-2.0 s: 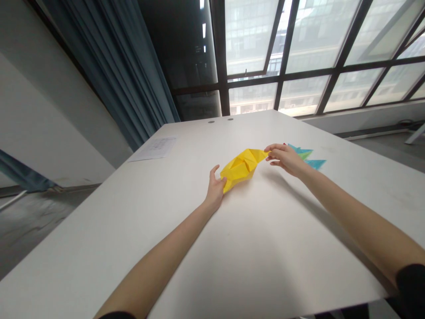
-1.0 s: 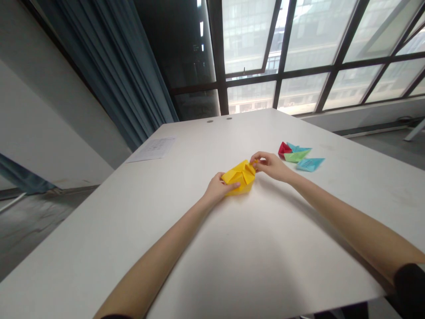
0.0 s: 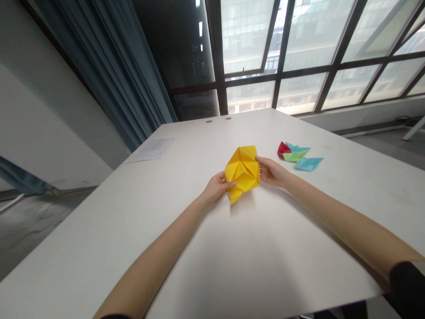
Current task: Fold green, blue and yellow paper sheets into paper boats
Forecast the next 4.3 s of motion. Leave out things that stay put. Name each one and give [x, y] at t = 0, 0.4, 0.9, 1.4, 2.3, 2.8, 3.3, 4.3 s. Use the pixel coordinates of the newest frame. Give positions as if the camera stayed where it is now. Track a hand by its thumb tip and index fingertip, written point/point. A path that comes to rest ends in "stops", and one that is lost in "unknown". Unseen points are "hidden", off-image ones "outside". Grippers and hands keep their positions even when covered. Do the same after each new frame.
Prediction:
yellow origami paper: [242, 171] [239, 170] [243, 181] [240, 180] [234, 183] [234, 183] [230, 182] [233, 184]
left hand: [238, 185]/[237, 174] [232, 175]/[222, 167] [236, 180]/[232, 180] [217, 168]/[215, 172] [208, 167]/[211, 173] [209, 168]/[211, 173] [204, 170]/[205, 173] [206, 181]/[203, 180]
right hand: [255, 159]/[249, 160] [252, 159]/[249, 162] [249, 162]/[247, 165] [250, 167]/[255, 166] [245, 178]/[243, 178] [246, 176]/[244, 178] [255, 164]/[253, 166] [263, 170]/[262, 174]

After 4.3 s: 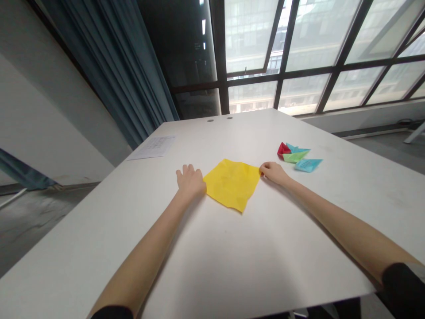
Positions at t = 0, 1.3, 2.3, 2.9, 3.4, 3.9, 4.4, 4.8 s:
yellow origami paper: [232, 183] hidden [228, 192] stops
light blue origami paper: [307, 166] [304, 165] [242, 175] [228, 176] [225, 172] [239, 184] [245, 187] [239, 181]
right hand: [262, 170]/[261, 174] [309, 163]/[302, 163] [251, 174]/[243, 172] [247, 171]/[239, 173] [243, 189]/[239, 190] [244, 180]/[237, 177] [246, 177]/[239, 177] [241, 179]/[250, 179]

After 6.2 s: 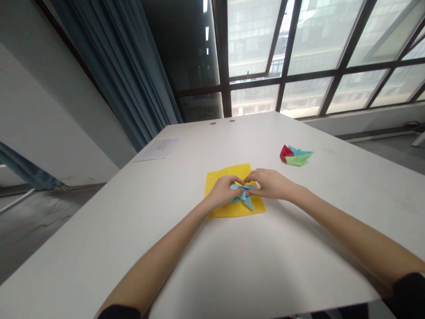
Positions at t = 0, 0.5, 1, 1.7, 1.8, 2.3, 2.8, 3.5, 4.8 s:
light blue origami paper: [244, 195] [241, 189] [245, 182] [245, 178] [245, 175] [236, 163] [239, 160] [237, 161] [237, 162]
left hand: [242, 190]/[244, 186] [236, 181]/[235, 178] [230, 168]/[230, 172] [236, 179]/[232, 170] [234, 180]/[231, 169] [225, 174]/[214, 160] [222, 176]/[218, 162] [227, 171]/[221, 165] [238, 173]/[238, 182]
right hand: [249, 191]/[246, 184] [252, 179]/[246, 182] [255, 175]/[249, 174] [256, 172]/[248, 170] [256, 169]/[249, 165] [248, 170]/[248, 167] [261, 151]/[266, 157] [247, 170]/[247, 169] [248, 169]/[247, 169]

